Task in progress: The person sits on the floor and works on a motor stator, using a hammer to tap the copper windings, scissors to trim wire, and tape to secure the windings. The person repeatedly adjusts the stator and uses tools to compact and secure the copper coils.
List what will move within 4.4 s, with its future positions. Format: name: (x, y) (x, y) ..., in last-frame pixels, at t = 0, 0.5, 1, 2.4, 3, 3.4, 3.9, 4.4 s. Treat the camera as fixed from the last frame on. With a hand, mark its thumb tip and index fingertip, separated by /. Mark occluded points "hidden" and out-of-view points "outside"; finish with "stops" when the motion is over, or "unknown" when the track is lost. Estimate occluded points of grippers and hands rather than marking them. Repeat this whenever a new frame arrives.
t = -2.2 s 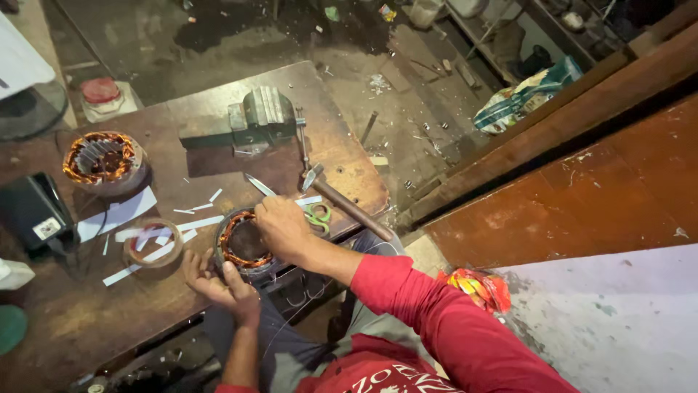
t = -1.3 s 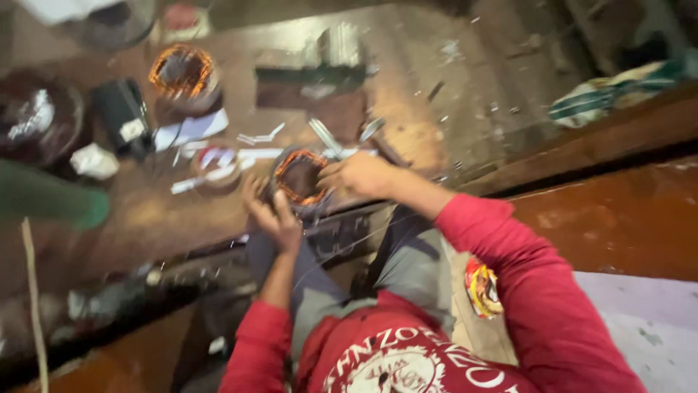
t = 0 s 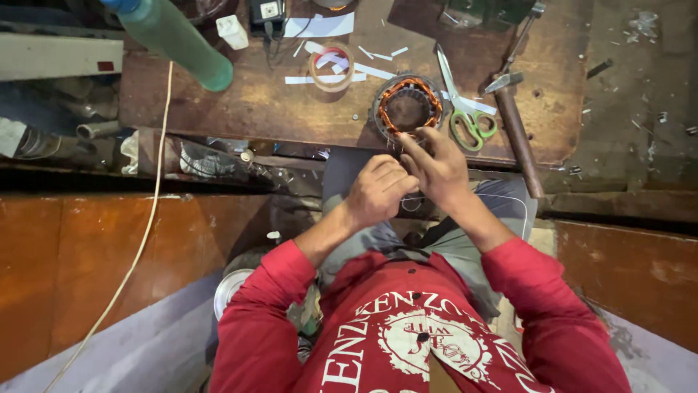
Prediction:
left hand: (411, 187)/(411, 183) (344, 128)/(366, 143) (386, 187)/(390, 203) (297, 211)/(301, 216) (312, 184)/(320, 187) (324, 90)/(287, 59) (281, 39)/(279, 37) (309, 59)/(298, 34)
right hand: (406, 159)/(408, 137) (419, 218)/(409, 207) (438, 176)/(432, 150) (418, 256)/(412, 240) (502, 147)/(502, 136) (461, 127)/(461, 116) (437, 141)/(439, 133) (414, 144)/(413, 135)

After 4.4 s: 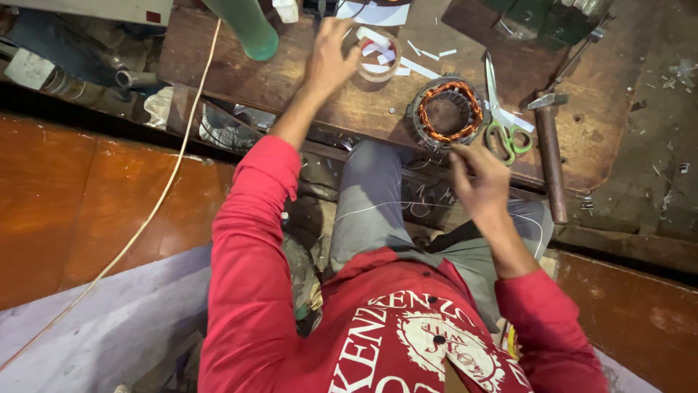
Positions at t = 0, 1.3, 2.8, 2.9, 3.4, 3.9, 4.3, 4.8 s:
long white insulation paper strip: (428, 73) (463, 98) (472, 86) (472, 87) (465, 90) (481, 114) (494, 133) (476, 138)
left hand: (357, 46)/(352, 18) (304, 3)/(316, 12) (433, 95)/(441, 78) (434, 96)/(442, 80) (453, 88)/(441, 63) (466, 84)/(451, 74) (468, 83)/(455, 73) unknown
right hand: (453, 154)/(454, 144) (381, 88)/(367, 71) (486, 106)/(481, 87) (485, 106)/(480, 86) (484, 110)/(478, 88) (492, 110)/(488, 91) (491, 105)/(490, 95) (485, 110)/(491, 93)

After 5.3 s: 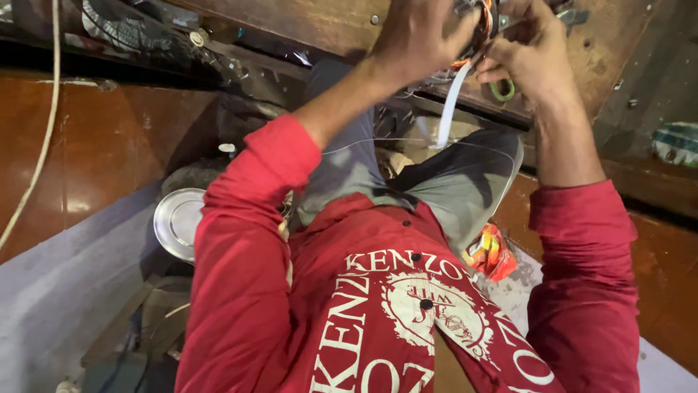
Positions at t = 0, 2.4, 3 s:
motor stator with copper windings: (460, 27) (438, 34) (440, 31)
long white insulation paper strip: (458, 82) hidden (477, 52)
left hand: (472, 19)/outside (421, 91)/(394, 36) (427, 91)/(449, 78)

